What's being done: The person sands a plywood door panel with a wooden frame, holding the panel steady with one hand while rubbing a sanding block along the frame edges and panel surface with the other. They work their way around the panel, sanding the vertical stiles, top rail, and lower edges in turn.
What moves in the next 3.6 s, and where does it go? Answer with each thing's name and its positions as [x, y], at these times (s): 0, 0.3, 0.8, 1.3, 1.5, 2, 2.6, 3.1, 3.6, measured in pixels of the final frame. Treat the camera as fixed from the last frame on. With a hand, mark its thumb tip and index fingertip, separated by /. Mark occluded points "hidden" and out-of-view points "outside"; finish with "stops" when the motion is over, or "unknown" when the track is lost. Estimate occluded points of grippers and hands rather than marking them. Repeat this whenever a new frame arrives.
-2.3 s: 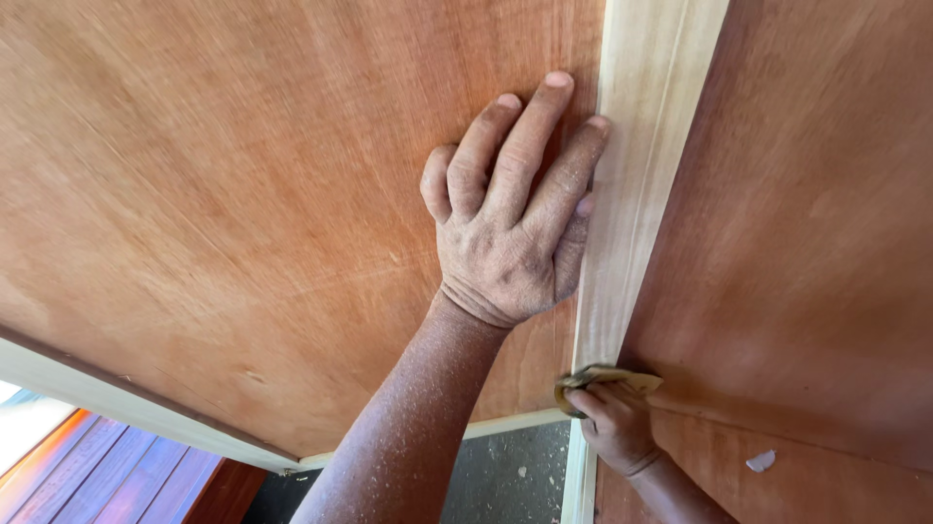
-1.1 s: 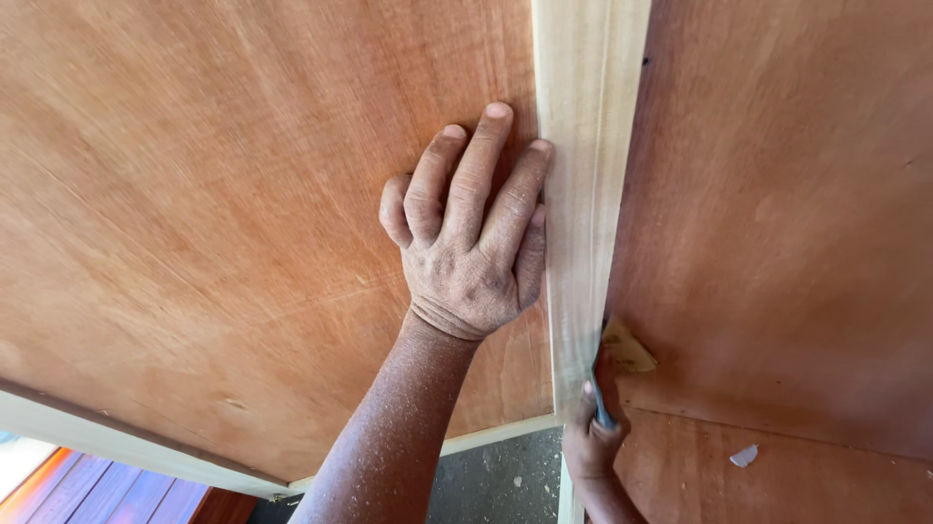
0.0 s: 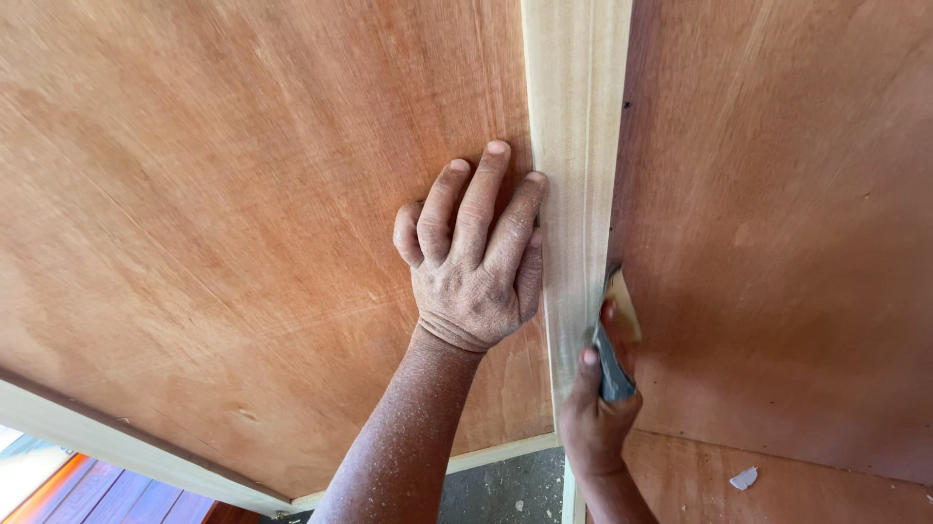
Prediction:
folded sandpaper sheet: [615, 338] [604, 409] [617, 351] [623, 292] [636, 188] [657, 102] [668, 105] [667, 12] outside
left hand: [535, 224]/[534, 177] [535, 224]/[535, 177] [534, 222]/[538, 176] [529, 220]/[537, 176] [531, 219]/[539, 170] [536, 223]/[543, 172] [540, 219]/[549, 169] [539, 94]/[545, 10] outside
right hand: [590, 368]/[595, 339] [588, 404]/[589, 386] [596, 359]/[582, 357] [601, 298]/[593, 277] [613, 217]/[605, 206] [627, 138]/[602, 160] [635, 111]/[616, 132] [639, 6]/[628, 13] outside

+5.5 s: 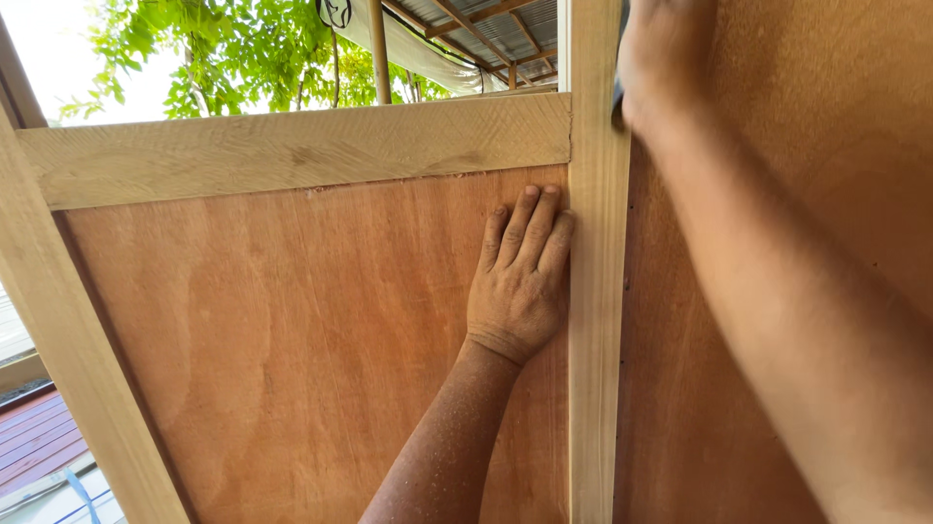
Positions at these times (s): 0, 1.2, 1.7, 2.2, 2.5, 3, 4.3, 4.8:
folded sandpaper sheet: hidden [639, 422] [637, 457] [631, 455] [639, 390] [640, 443] [635, 407] [641, 366]
left hand: [553, 255]/[563, 209] [547, 325]/[554, 269] [545, 321]/[551, 267] [544, 321]/[549, 267] [551, 321]/[550, 266] [559, 322]/[550, 267] stops

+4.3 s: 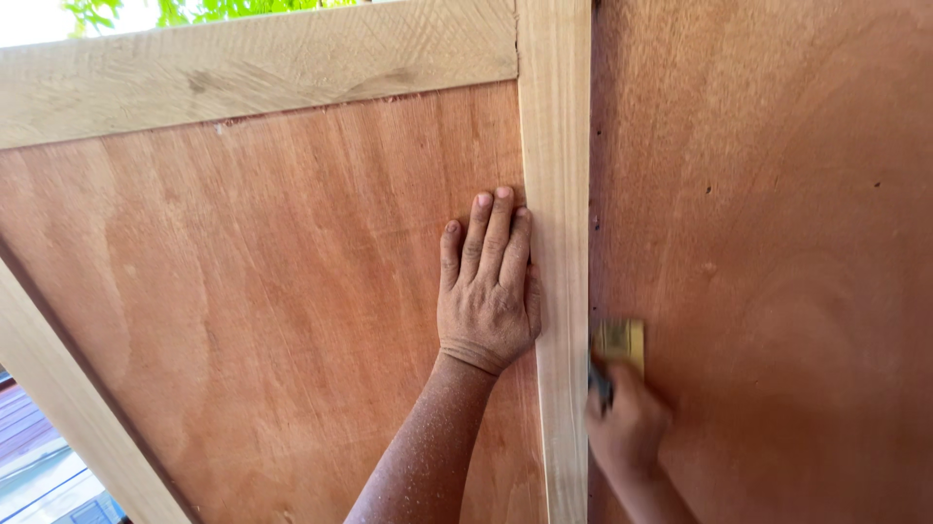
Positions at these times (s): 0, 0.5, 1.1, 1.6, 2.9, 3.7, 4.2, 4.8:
folded sandpaper sheet: [615, 352] [619, 310] [618, 268] [623, 192] [618, 373] [608, 493] [609, 492] [607, 521]
left hand: [529, 266]/[516, 207] [531, 268]/[518, 209] [542, 269]/[523, 207] [559, 273]/[525, 215] [574, 323]/[569, 276] [583, 343]/[576, 295] stops
right hand: [601, 373]/[601, 364] [601, 331]/[603, 313] [607, 284]/[605, 258] [607, 240]/[608, 220] [599, 409]/[603, 406] [587, 496]/[597, 497] [584, 502]/[598, 502] outside

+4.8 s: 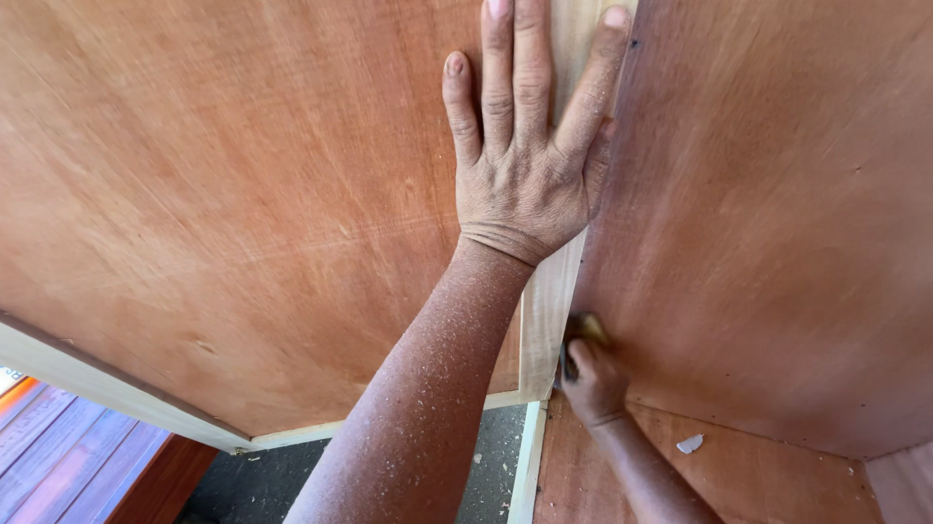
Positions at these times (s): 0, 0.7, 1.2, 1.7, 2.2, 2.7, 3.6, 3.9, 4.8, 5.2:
folded sandpaper sheet: [582, 336] [561, 390] [585, 330] [596, 296] [621, 223] [525, 327] outside outside hidden hidden
left hand: [598, 109]/[609, 26] [598, 111]/[612, 24] [600, 120]/[617, 33] [599, 121]/[625, 32] [466, 222]/[501, 155] [484, 233]/[501, 159] [321, 95]/outside [207, 79]/outside outside outside
right hand: [559, 346]/[571, 348] [553, 371]/[560, 364] [576, 326]/[578, 315] [583, 298]/[581, 295] [603, 221]/[600, 219] [522, 330]/[524, 303] outside outside unknown

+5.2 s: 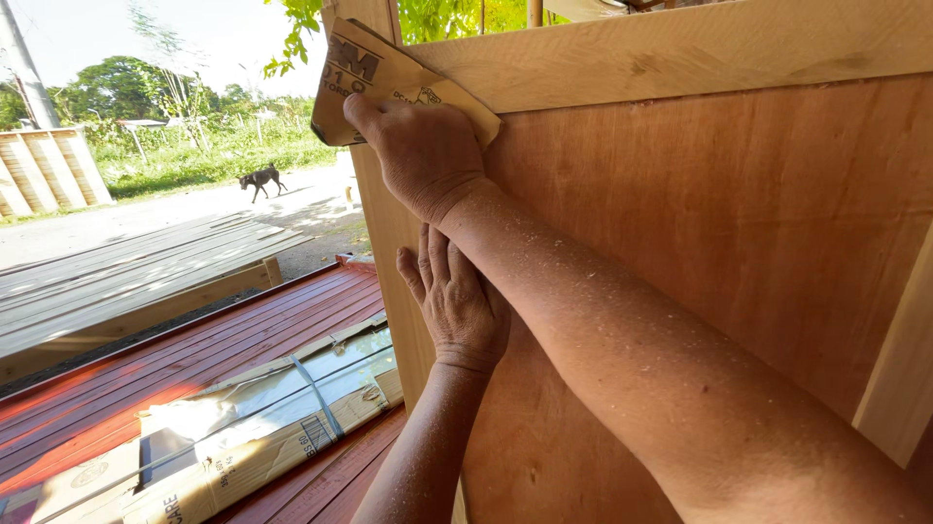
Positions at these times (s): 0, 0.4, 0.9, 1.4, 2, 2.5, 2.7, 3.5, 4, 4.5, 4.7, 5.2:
folded sandpaper sheet: [386, 84] [576, 43] [905, 18] [899, 282] [892, 385] [890, 266] [865, 327] [861, 271] [828, 402] outside [879, 216] [851, 393]
left hand: [484, 255]/[457, 214] [546, 222]/[505, 165] [770, 151]/[773, 60] [765, 184]/[787, 115] [761, 198]/[795, 120] [758, 200]/[800, 125] [759, 196]/[800, 124] [767, 195]/[795, 124] [766, 194]/[796, 124] [759, 207]/[792, 133] [774, 230]/[801, 163] [777, 262]/[800, 198]
right hand: [381, 119]/[362, 107] [579, 94]/[569, 74] [876, 74]/[879, 55] [838, 288]/[863, 274] [851, 370]/[857, 368] [835, 279]/[849, 258] [816, 318]/[838, 304] [825, 291]/[843, 285] [788, 399]/[815, 384] [902, 97]/[909, 102] [843, 228]/[867, 230] [808, 388]/[829, 377]

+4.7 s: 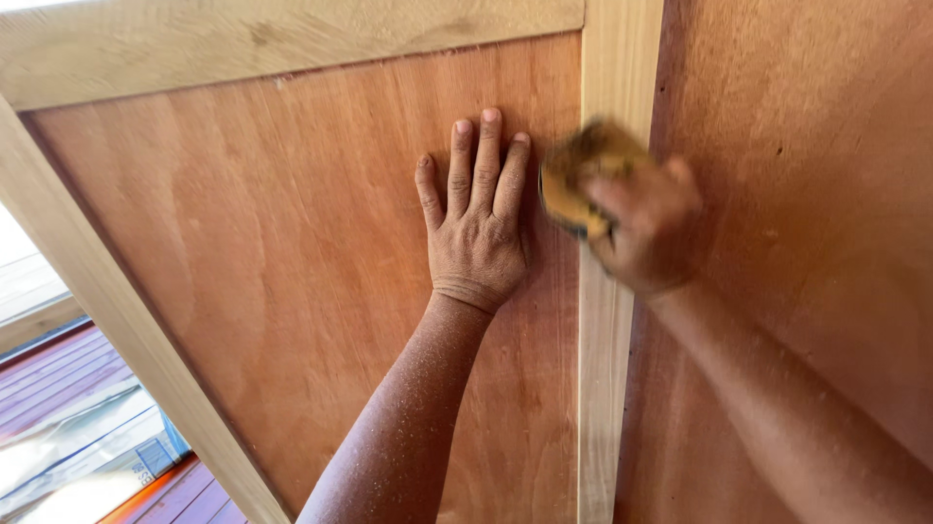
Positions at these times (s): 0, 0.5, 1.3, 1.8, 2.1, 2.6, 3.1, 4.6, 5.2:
folded sandpaper sheet: [588, 175] [595, 332] [635, 208] [611, 379] [615, 318] [619, 288] [595, 398] [602, 483] [604, 500]
left hand: [506, 195]/[514, 130] [518, 225]/[523, 163] [521, 221]/[526, 157] [521, 222]/[531, 154] [536, 222]/[532, 161] [547, 228]/[538, 170] [546, 229]/[536, 169] unknown
right hand: [562, 188]/[583, 188] [564, 333]/[579, 321] [610, 240]/[615, 240] [590, 378]/[600, 368] [596, 324]/[604, 324] [587, 311]/[600, 308] [574, 417]/[586, 401] [576, 486]/[588, 475] [572, 514]/[583, 494]

